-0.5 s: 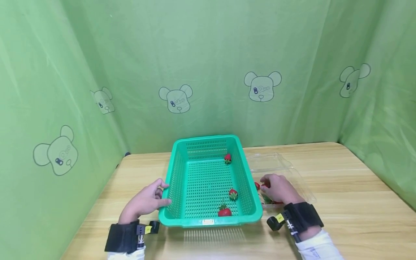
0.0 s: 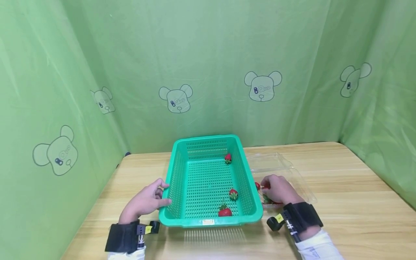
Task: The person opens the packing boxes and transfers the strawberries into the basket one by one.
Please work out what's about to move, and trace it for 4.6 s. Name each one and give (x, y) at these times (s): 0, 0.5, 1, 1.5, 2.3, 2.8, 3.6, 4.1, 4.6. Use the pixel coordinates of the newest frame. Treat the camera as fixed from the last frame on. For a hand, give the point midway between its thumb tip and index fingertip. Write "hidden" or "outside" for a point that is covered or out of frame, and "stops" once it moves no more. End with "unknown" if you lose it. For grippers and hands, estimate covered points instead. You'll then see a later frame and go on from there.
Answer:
small red strawberry: hidden (267, 185) (266, 185) (265, 183) (266, 180) (266, 178) (264, 176) (263, 175) (260, 174)
right hand: (271, 189) (271, 187) (270, 187) (270, 183) (269, 180) (269, 178) (268, 175) (267, 174) (265, 174)

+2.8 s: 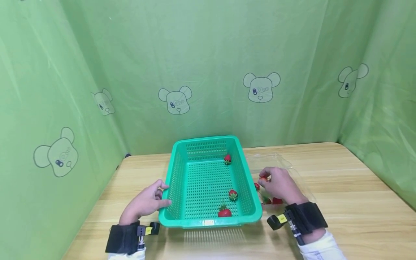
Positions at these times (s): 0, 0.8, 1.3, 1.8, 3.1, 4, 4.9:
small red strawberry: (265, 178) (264, 176) (262, 175) (259, 175) (250, 178) (246, 180) (244, 181)
right hand: (268, 178) (268, 175) (266, 175) (264, 175) (255, 178) (252, 182) (250, 182)

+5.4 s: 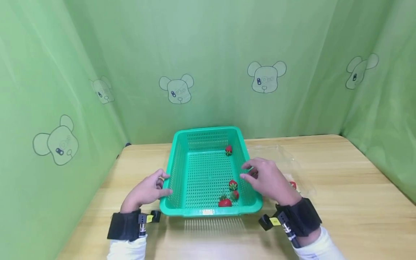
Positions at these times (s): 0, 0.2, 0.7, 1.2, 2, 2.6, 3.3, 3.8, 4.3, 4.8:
red strawberry: hidden hidden (273, 179) (273, 179) (273, 178) (273, 176) (272, 174) (271, 171) (271, 167) (269, 166)
right hand: (251, 174) (257, 168) (277, 168) (281, 172) (282, 178) (280, 176) (279, 175) (279, 171) (278, 168) (276, 165)

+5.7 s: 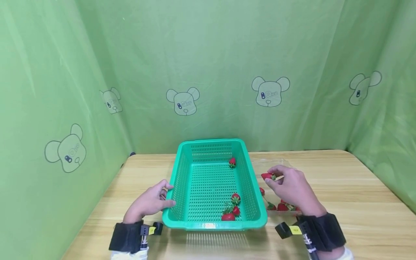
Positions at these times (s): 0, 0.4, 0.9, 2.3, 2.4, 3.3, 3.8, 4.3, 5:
red strawberry: (267, 176) (263, 177) (259, 179) (236, 211) stops
right hand: (275, 176) (271, 178) (267, 179) (264, 181) (264, 180) (275, 181) (282, 192) (288, 202) (288, 206)

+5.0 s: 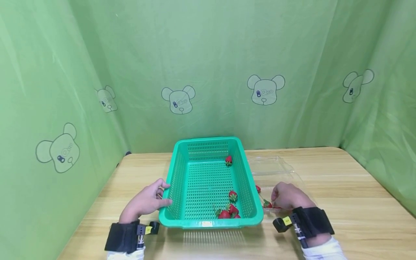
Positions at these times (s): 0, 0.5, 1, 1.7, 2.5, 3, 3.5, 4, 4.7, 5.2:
red strawberry: (276, 206) (276, 205) (274, 203) (273, 197) (271, 192) (269, 190) (268, 189) (266, 186) (263, 183) (263, 181)
right hand: (283, 203) (284, 202) (282, 199) (281, 193) (278, 188) (277, 186) (276, 186) (274, 183) (269, 182) (269, 179)

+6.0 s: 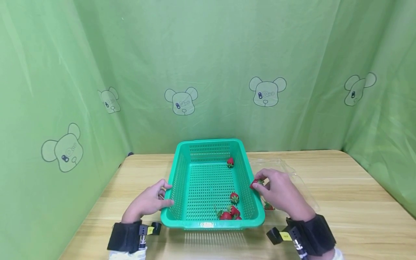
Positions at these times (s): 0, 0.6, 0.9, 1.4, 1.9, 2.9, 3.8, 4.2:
red strawberry: (255, 184) (251, 186) (249, 186) (236, 207) stops
right hand: (263, 183) (259, 184) (258, 185) (260, 181) (274, 176) (267, 190) (270, 196) (272, 196)

